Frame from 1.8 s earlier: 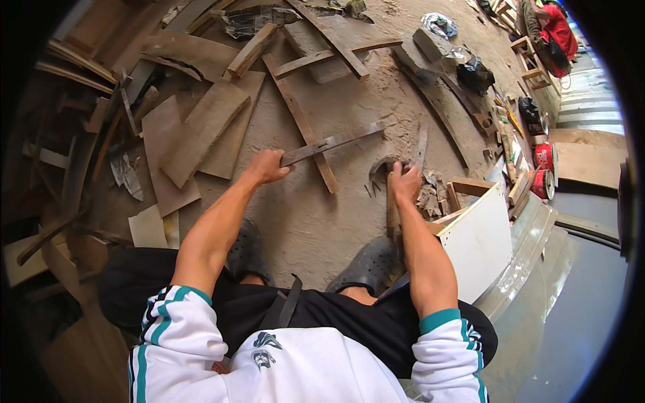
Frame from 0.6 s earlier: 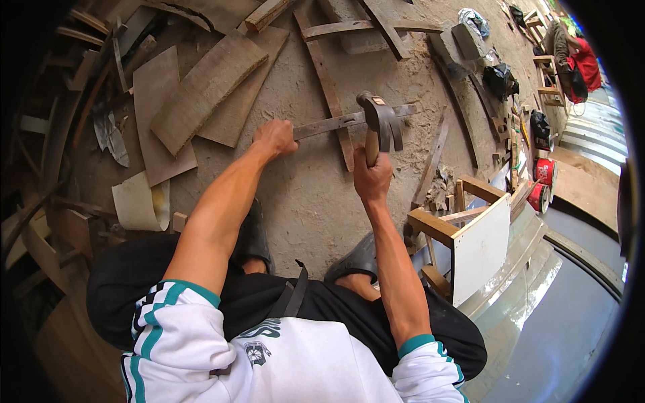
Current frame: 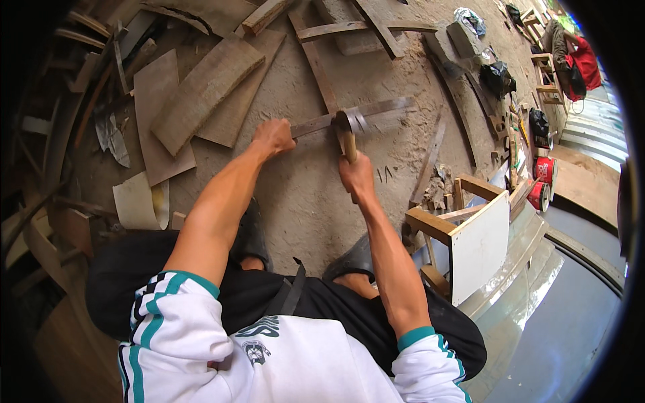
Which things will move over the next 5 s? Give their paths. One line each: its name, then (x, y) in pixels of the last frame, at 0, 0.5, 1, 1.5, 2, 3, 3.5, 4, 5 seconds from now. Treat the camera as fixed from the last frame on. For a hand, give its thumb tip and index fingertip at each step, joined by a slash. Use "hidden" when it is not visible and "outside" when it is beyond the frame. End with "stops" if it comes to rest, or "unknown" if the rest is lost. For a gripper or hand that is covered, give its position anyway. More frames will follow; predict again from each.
claw hammer with wooden handle: (349, 133) (364, 128) (404, 166) stops
cross of two wooden slats: (332, 118) (335, 116) (326, 123) (327, 122) (326, 123) (324, 124) (321, 120) (325, 123) (325, 130)
left hand: (285, 145)/(281, 140) (283, 141)/(279, 137) (280, 144)/(273, 136) (296, 132)/(292, 121) (300, 135)/(298, 123) (375, 125)/(373, 102) (367, 125)/(364, 100) (364, 130)/(366, 126) (321, 140)/(319, 123)
right hand: (342, 154)/(347, 162) (352, 148)/(355, 157) (395, 172)/(407, 173) (324, 154)/(339, 149) (328, 157)/(339, 152) (421, 136)/(420, 135) (417, 163)/(419, 169) (380, 169)/(386, 167) (378, 171)/(383, 170)

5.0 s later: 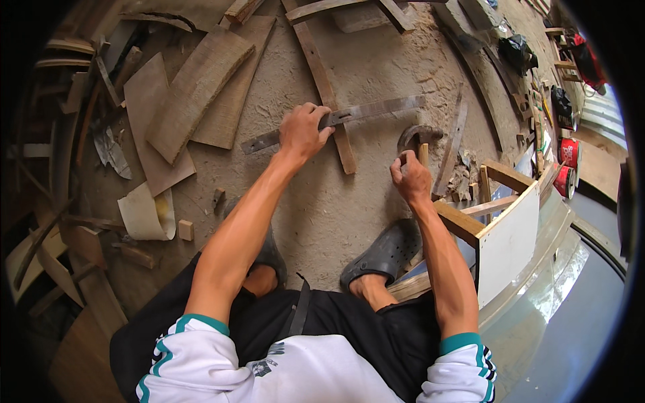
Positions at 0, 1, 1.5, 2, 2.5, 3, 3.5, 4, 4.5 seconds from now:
cross of two wooden slats: (336, 118) (338, 127) (337, 128) (335, 118) (343, 126) stops
left hand: (332, 130)/(327, 111) (330, 141)/(330, 122) (328, 139)/(329, 121) (342, 130)/(341, 113) (341, 127)/(339, 121) (344, 123)/(342, 118) stops
right hand: (398, 161)/(403, 160) (352, 125)/(352, 119) (350, 126)/(349, 120) (350, 123)/(350, 111) (407, 139)/(425, 135) (411, 161)/(426, 156) (411, 161)/(427, 156) (411, 161)/(427, 155) (417, 157)/(428, 152)

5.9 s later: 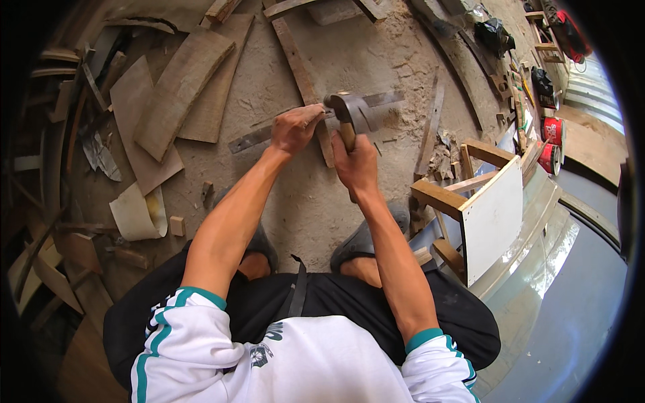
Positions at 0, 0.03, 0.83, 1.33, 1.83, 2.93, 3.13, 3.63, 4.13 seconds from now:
claw hammer with wooden handle: (348, 125) (345, 127) (364, 121) (357, 124) (363, 132) (357, 121) (396, 109) (381, 114) (353, 130)
left hand: (323, 115)/(323, 108) (323, 115)/(323, 108) (322, 114)/(322, 107) (321, 115)/(321, 109) (314, 129)/(303, 103) (293, 134)/(282, 124) stops
right hand: (333, 134)/(344, 134) (332, 135)/(343, 135) (335, 128)/(342, 133) (333, 131)/(339, 137) (340, 138)/(343, 149) (335, 136)/(338, 145) (363, 113)/(362, 127) (364, 116)/(361, 129) (339, 131)/(342, 143)

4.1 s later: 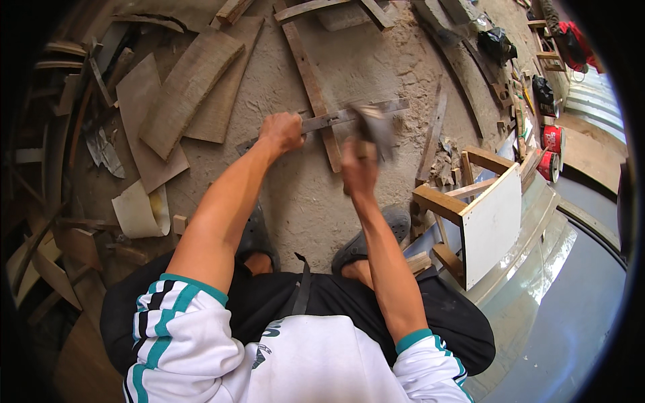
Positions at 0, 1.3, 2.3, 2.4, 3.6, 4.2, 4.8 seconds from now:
claw hammer with wooden handle: (367, 136) (366, 135) (354, 120) (363, 122) (350, 123) (417, 148) (411, 162)
left hand: (299, 137)/(290, 129) (301, 136)/(292, 128) (301, 137)/(292, 130) (301, 137)/(292, 130) (303, 135)/(293, 128) (304, 137)/(293, 120) (287, 139)/(269, 127)
right hand: (344, 136)/(347, 147) (353, 126)/(355, 137) (345, 137)/(345, 140) (346, 131)/(348, 135) (344, 139)/(345, 140) (406, 152)/(415, 155) (378, 147)/(384, 144)

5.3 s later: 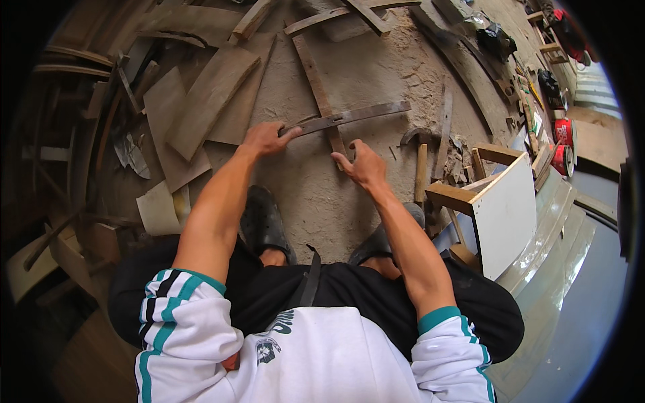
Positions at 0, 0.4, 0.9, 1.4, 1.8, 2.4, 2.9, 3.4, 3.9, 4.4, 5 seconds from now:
cross of two wooden slats: (330, 121) (331, 121) (330, 122) (331, 121) (349, 156) (338, 90) (341, 83) (330, 80) (322, 58) (317, 80) (313, 84)
cross of two wooden slats: (358, 8) (358, 8) (358, 8) (358, 8) (358, 8) (358, 8) (358, 8) (356, 1) (359, 13) (365, 19) (336, 57)
left hand: (298, 130)/(281, 133) (277, 123)/(267, 141) (275, 127)/(268, 142) (295, 127)/(283, 136) (341, 171)/(322, 167) (311, 109)/(311, 93) (317, 113)/(311, 89) (310, 68)/(305, 63) (235, 14)/(238, 17) outside outside
right hand: (339, 154)/(355, 148) (335, 153)/(350, 150) (335, 154)/(350, 151) (334, 150)/(346, 139) (352, 175)/(364, 160) (350, 102)/(350, 93) (372, 71)/(370, 78) (368, 16)/(387, 30) (372, 34)/(370, 40) (369, 60)/(367, 44) (326, 88)/(338, 63)

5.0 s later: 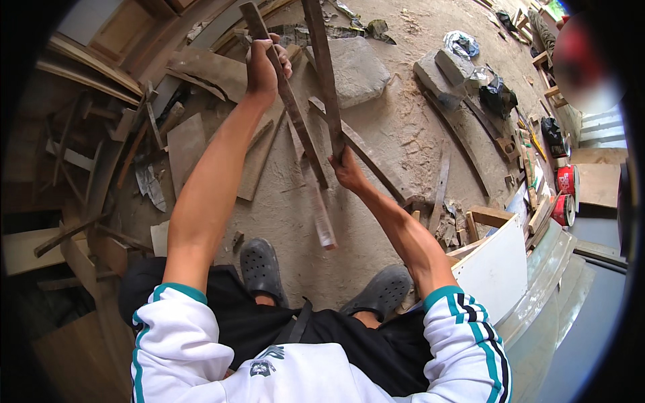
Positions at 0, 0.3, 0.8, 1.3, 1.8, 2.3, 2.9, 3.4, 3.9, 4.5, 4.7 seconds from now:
cross of two wooden slats: (310, 157) (304, 157) (303, 162) (303, 170) (309, 168) (305, 177) (304, 167) (310, 174) (307, 176) stops
cross of two wooden slats: (337, 126) (326, 135) (323, 141) (323, 143) (333, 140) (323, 152) (318, 154) stops
left hand: (268, 41)/(280, 39) (274, 37)/(280, 41) (280, 28)/(291, 39) (292, 31)/(295, 38) (314, 35)/(313, 33) (288, 38)/(294, 39) (275, 42)/(282, 38) (294, 41)/(302, 45) stops
right hand: (328, 154)/(340, 130) (323, 171)/(327, 155) (327, 171)/(321, 163) (324, 178)/(322, 164) (341, 169)/(337, 160) (326, 154)/(322, 158) (319, 154)/(316, 163) (329, 156)/(322, 158) stops

